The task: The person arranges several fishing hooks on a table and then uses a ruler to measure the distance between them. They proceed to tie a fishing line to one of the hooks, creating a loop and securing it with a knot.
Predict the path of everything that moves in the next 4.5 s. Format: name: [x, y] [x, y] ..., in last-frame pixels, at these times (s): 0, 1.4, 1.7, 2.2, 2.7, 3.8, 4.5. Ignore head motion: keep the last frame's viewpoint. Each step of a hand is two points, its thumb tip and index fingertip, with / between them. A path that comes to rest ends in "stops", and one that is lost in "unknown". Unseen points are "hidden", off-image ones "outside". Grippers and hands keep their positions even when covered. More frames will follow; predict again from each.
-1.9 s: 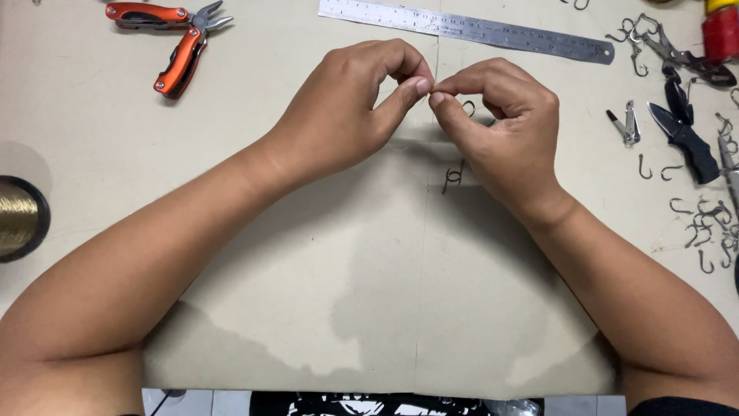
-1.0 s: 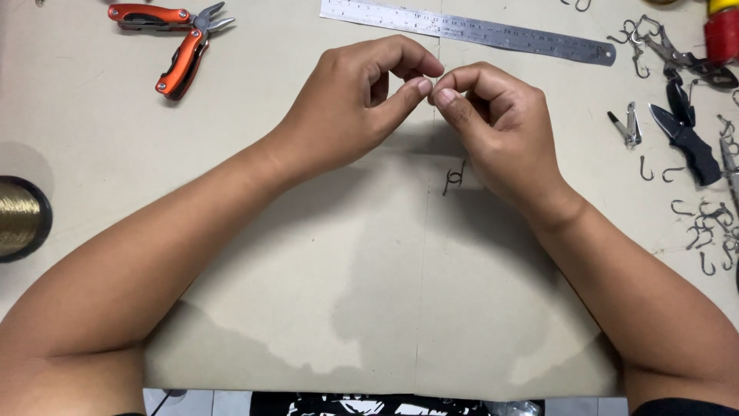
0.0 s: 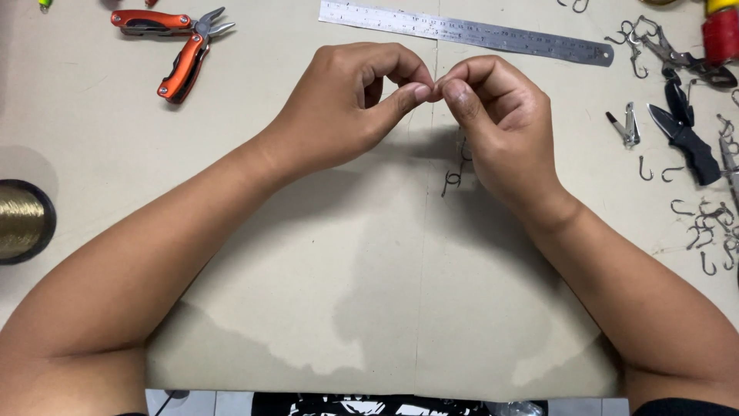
left hand: [428, 90]/[426, 96] [428, 84]/[427, 90] [427, 92]/[433, 79] [416, 92]/[430, 102] [422, 92]/[428, 107] [420, 85]/[424, 101] [423, 88]/[424, 100]
right hand: [451, 84]/[445, 89] [432, 93]/[436, 90] [440, 95]/[438, 101] [440, 103]/[436, 114] [446, 91]/[442, 102] [453, 102]/[437, 102] [435, 97]/[438, 100]

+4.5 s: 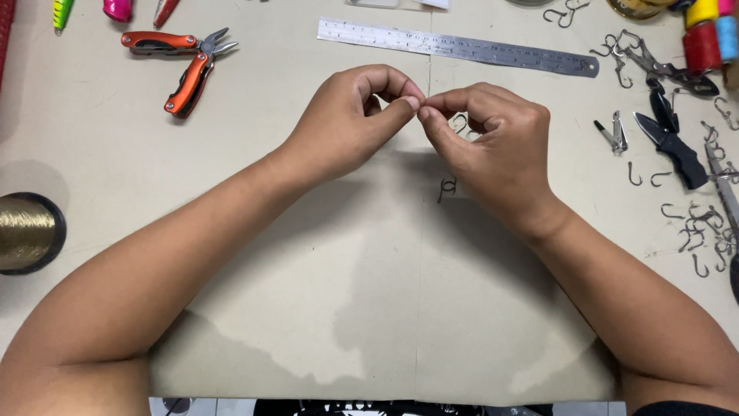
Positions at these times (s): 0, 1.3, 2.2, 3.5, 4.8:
left hand: [415, 99]/[416, 110] [413, 111]/[415, 107] [419, 105]/[424, 115] [422, 105]/[422, 111] [409, 125]/[408, 119]
right hand: [427, 107]/[429, 110] [430, 117]/[426, 130] [435, 106]/[431, 119] [432, 104]/[431, 117] [430, 112]/[427, 114]

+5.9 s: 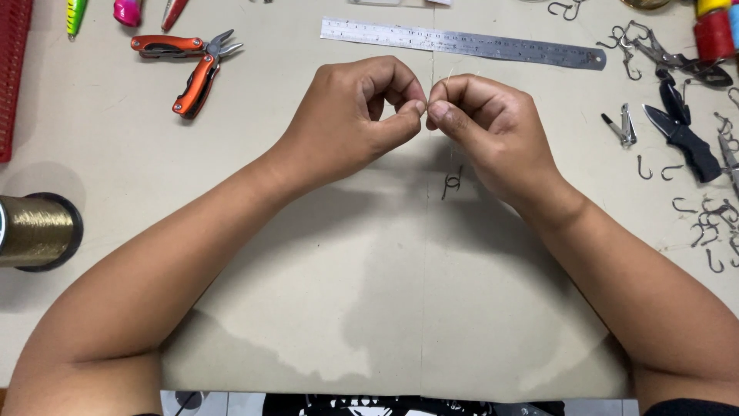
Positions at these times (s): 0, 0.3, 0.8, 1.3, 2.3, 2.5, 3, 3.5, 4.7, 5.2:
left hand: [418, 111]/[416, 115] [415, 112]/[421, 118] [418, 101]/[418, 114] [420, 95]/[422, 110] [419, 99]/[420, 110] [419, 103]/[425, 112] [424, 105]/[423, 118] [419, 100]/[419, 117] [423, 97]/[422, 104] [411, 90]/[408, 100]
right hand: [434, 105]/[432, 117] [435, 104]/[435, 116] [430, 103]/[429, 98] [431, 103]/[437, 104] [431, 104]/[433, 103] [430, 101]/[435, 106] [442, 110]/[441, 111] [443, 117]/[452, 111] [441, 91]/[450, 91] [430, 103]/[431, 102]

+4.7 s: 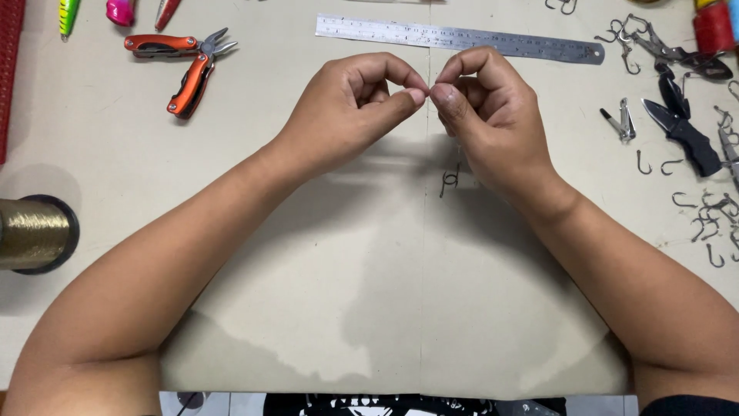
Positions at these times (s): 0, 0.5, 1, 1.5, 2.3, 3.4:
left hand: [419, 94]/[418, 101] [407, 87]/[404, 98] [405, 85]/[401, 103] [396, 67]/[342, 99] [389, 62]/[331, 97] [365, 65]/[327, 99]
right hand: [437, 88]/[446, 88] [427, 100]/[428, 99] [436, 95]/[436, 102] [438, 93]/[439, 95] [456, 85]/[480, 127] [473, 80]/[508, 126]

